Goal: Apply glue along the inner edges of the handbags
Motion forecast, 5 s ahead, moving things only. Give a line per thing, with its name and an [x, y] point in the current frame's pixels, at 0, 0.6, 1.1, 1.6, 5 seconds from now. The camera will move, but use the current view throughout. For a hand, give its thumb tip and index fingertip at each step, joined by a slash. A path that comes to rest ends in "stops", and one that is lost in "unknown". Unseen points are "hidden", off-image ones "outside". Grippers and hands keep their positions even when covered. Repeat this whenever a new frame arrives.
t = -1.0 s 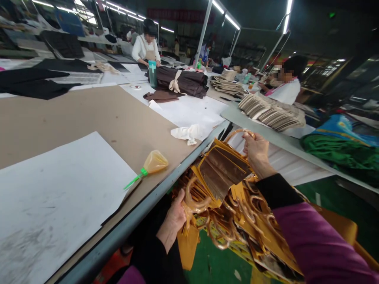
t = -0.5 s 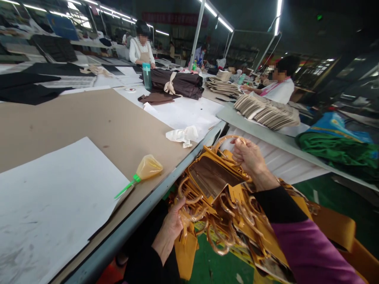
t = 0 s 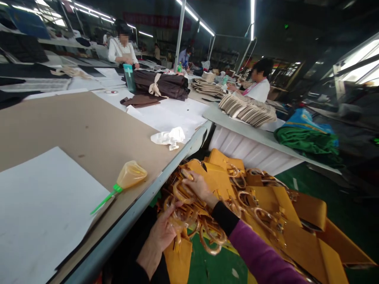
bunch of yellow handbags: [182, 211] [186, 207] [188, 203] [189, 207] [181, 225]
small yellow handbag: hidden hidden hidden [278, 182] [190, 185]
left hand: [176, 205]/[179, 204] [178, 210]/[178, 202] [175, 208]/[173, 204] [179, 212]/[177, 211] [171, 207]/[174, 197]

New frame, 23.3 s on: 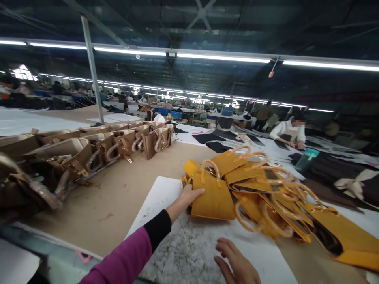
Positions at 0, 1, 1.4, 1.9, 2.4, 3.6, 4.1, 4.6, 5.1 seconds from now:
yellow handbag with brown lining: [212, 197] [178, 213] [177, 205] [180, 207] [185, 213] [181, 234] [175, 233] [177, 233] [168, 225]
left hand: [206, 192]/[204, 191] [161, 208]/[161, 218] [159, 204]/[157, 213] [157, 194]/[161, 197] [174, 163]/[173, 164] [116, 206]/[113, 203] [172, 218]/[175, 201] [167, 211]/[169, 193] [112, 203]/[117, 195]
right hand: [217, 248]/[213, 242] [235, 222]/[231, 220] [193, 187]/[195, 188] [195, 179]/[199, 184] [201, 196]/[204, 200] [202, 215]/[201, 219] [188, 190]/[195, 203] [193, 200]/[195, 201] [203, 206]/[197, 205]

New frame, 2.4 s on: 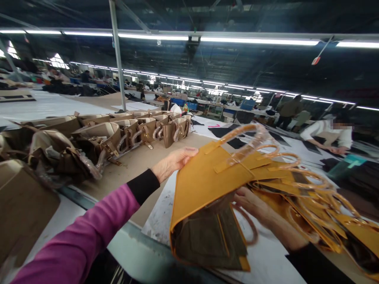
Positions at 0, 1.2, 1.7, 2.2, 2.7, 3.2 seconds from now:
yellow handbag with brown lining: [210, 201] [205, 218] [200, 216] [203, 217] [192, 208] [194, 213]
left hand: [201, 153]/[199, 154] [151, 184]/[147, 182] [199, 203]/[202, 189] [194, 196]/[195, 181] [144, 181]/[147, 175] [198, 199]/[204, 206]
right hand: [227, 188]/[229, 193] [226, 206]/[225, 209] [213, 181]/[219, 194] [221, 190]/[220, 191] [227, 197]/[221, 196] [223, 197]/[219, 198]

